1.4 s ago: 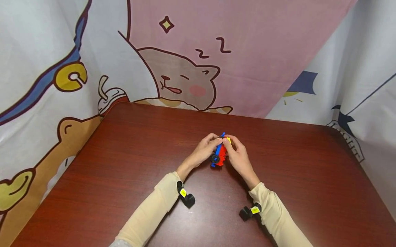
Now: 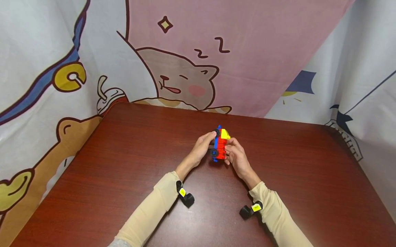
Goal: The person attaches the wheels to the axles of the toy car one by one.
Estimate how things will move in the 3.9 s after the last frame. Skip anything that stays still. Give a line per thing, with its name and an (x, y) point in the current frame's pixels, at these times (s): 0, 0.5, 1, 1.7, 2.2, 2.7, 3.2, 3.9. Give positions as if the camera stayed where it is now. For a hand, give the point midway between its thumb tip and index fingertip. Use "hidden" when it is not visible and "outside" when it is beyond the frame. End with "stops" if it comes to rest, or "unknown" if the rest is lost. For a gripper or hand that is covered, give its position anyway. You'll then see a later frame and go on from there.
red, yellow and blue toy block car: (220, 144) (224, 144) (225, 142) (225, 145) (226, 149) stops
left hand: (223, 136) (219, 133) (226, 140) (227, 141) (228, 146) stops

